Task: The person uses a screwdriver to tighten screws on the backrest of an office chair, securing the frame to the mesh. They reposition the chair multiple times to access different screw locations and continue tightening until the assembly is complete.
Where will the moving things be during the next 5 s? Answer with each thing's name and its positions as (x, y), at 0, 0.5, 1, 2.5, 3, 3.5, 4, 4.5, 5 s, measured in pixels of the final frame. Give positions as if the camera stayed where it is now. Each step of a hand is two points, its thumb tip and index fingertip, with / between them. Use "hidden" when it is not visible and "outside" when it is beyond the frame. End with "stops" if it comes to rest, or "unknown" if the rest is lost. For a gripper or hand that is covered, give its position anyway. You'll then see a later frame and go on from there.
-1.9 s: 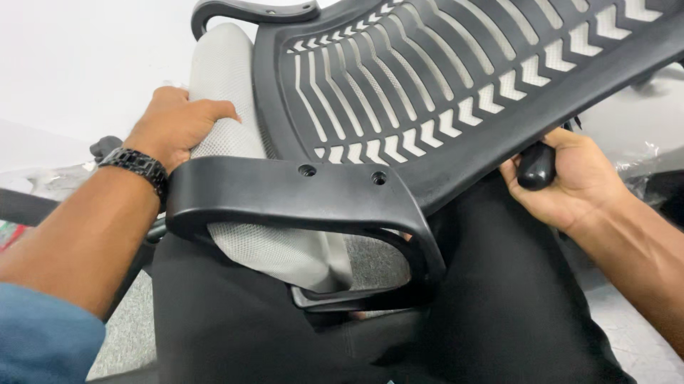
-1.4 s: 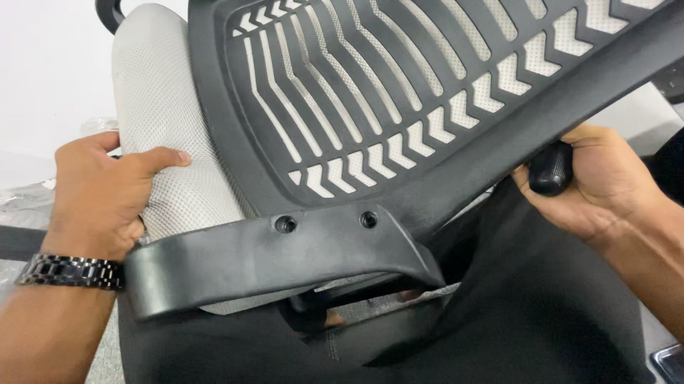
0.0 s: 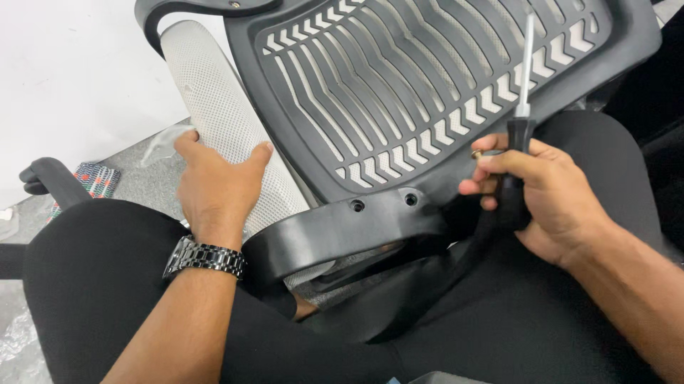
gray mesh office chair: (358, 117) (363, 126) (344, 135) (352, 127) (367, 123) (360, 127) (366, 131) (361, 131) (347, 130)
black-handled screwdriver: (520, 130) (440, 161) (496, 184) (498, 151) (514, 150) (431, 196) (389, 203) (386, 199) (427, 202)
small metal screw: (483, 154) (419, 191) hidden hidden hidden hidden (372, 220) (365, 219) (354, 216)
left hand: (264, 152)/(187, 134) (357, 257)/(340, 178) (324, 190)/(297, 190) (338, 228)/(308, 194) (341, 221)/(340, 191) (343, 228)/(342, 204) (348, 233)/(345, 200) (349, 231)/(347, 198) (336, 231)/(356, 209)
right hand: (484, 160)/(481, 150) (413, 201)/(410, 191) (462, 191)/(454, 190) (462, 158)/(459, 156) (475, 159)/(470, 158) (402, 220)/(401, 214) (373, 234)/(375, 212) (368, 228)/(374, 216) (444, 239)/(421, 180)

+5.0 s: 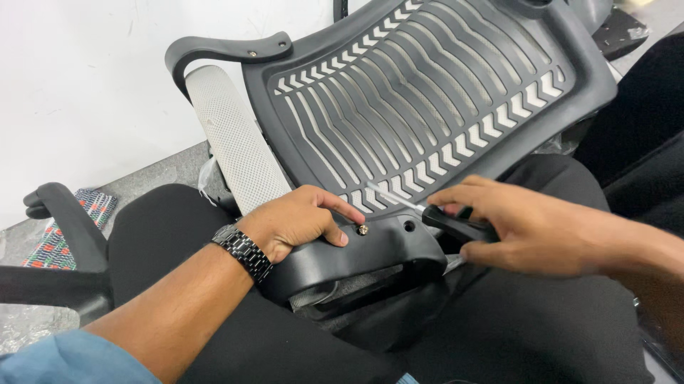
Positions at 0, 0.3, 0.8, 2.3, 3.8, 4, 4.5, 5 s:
black-handled screwdriver: (436, 218) (460, 183) (442, 174) (373, 167) (358, 172) (348, 172) (348, 172) (371, 163)
right hand: (453, 254)/(430, 196) (472, 182)/(471, 143) (444, 159)/(463, 134) (356, 156)/(309, 102) (356, 159)/(321, 97) (342, 160)/(296, 103) (325, 152)/(291, 94) (348, 146)/(341, 79)

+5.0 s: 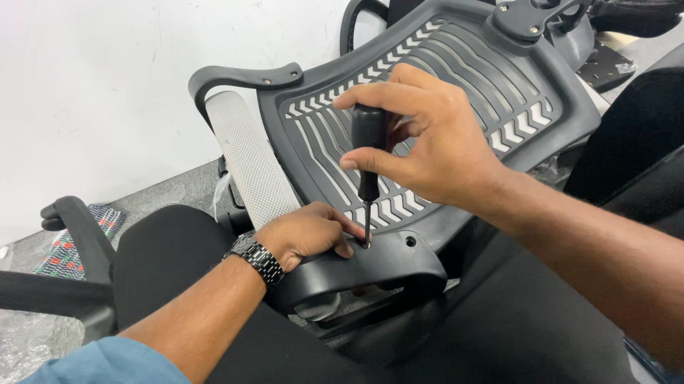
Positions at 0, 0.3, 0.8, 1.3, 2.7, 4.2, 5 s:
small metal screw: (367, 244) (366, 244) (368, 243) (366, 243) (368, 245) (366, 239) (362, 219)
left hand: (350, 253)/(366, 243) (347, 251)/(364, 241) (350, 254)/(364, 243) (352, 252)/(359, 240) (351, 252)/(332, 234) (339, 248)/(357, 231) (339, 253)/(355, 240)
right hand: (347, 161)/(340, 100) (361, 172)/(336, 108) (341, 170)/(330, 118) (335, 158)/(306, 105) (357, 166)/(326, 113) (374, 170)/(343, 117) (368, 167)/(330, 92)

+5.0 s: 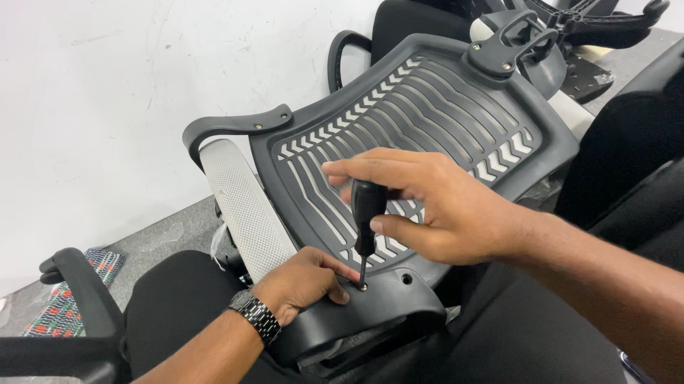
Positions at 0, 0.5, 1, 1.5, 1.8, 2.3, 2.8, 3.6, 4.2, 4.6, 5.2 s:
black-handled screwdriver: (366, 233) (366, 233) (374, 235) (361, 233) (362, 231) (363, 231) (368, 237) (373, 233) (364, 238) (354, 240) (358, 234)
left hand: (343, 299)/(358, 284) (343, 299)/(360, 285) (347, 305)/(364, 288) (348, 303)/(361, 288) (350, 304)/(363, 286) (352, 303)/(365, 287) (352, 304)/(367, 287) (353, 301)/(357, 281) (358, 301)/(346, 279) (359, 301)/(343, 276) (356, 299)/(342, 275)
right hand: (365, 231)/(323, 165) (349, 232)/(330, 178) (367, 232)/(344, 173) (355, 229)/(339, 180) (353, 231)/(349, 172) (357, 218)/(335, 170) (366, 230)/(348, 174) (371, 232)/(356, 183) (359, 237)/(327, 186) (349, 246)/(314, 193) (355, 236)/(323, 173)

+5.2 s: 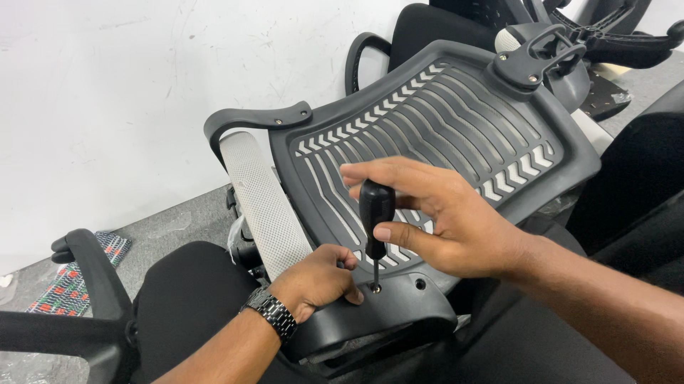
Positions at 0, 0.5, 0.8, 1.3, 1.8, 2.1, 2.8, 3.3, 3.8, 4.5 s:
gray mesh office chair: (372, 201) (371, 200) (373, 199) (370, 197) (368, 198) (368, 197) (368, 195) (370, 192) (363, 195) (357, 193)
black-handled screwdriver: (376, 235) (384, 232) (386, 235) (387, 231) (396, 225) (394, 223) (408, 220) (395, 235) (391, 254) (409, 240)
small metal screw: (376, 288) (375, 286) (377, 287) (374, 283) (373, 286) (374, 284) (375, 282) (376, 279) (375, 281) (376, 272)
left hand: (360, 299)/(348, 274) (359, 296)/(351, 273) (361, 297)/(356, 267) (358, 294)/(354, 262) (358, 299)/(354, 268) (359, 295)/(355, 266) (360, 292)/(354, 267) (361, 290)/(356, 261) (363, 287)/(357, 261) (365, 278)/(364, 256)
right hand: (372, 236)/(344, 172) (378, 234)/(363, 182) (371, 237)/(359, 187) (386, 241)/(363, 210) (381, 211)/(396, 179) (409, 224)/(373, 176) (410, 210)/(428, 189) (396, 241)/(389, 218) (420, 255)/(423, 234) (442, 233)/(446, 222)

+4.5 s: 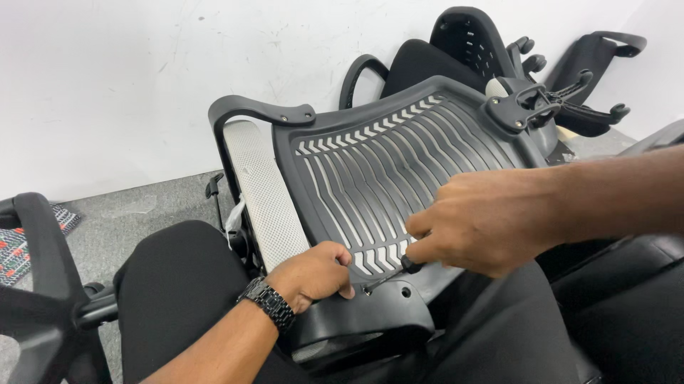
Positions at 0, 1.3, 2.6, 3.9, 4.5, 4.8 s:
gray mesh office chair: (363, 208) (342, 199) (343, 203) (352, 196) (352, 196) (364, 197)
black-handled screwdriver: (413, 261) (439, 222) (360, 234) (226, 374) (415, 300) (468, 236)
small metal screw: (367, 289) (347, 251) stops
small metal screw: hidden hidden hidden hidden (420, 331) (449, 269)
left hand: (350, 293)/(351, 272) (333, 282)/(325, 249) (280, 279)/(277, 254) outside (407, 327)/(392, 322) (411, 273)/(390, 265)
right hand: (447, 260)/(450, 250) (467, 247)/(444, 220) (366, 266)/(368, 253) outside (428, 350)/(416, 321) (459, 273)/(454, 256)

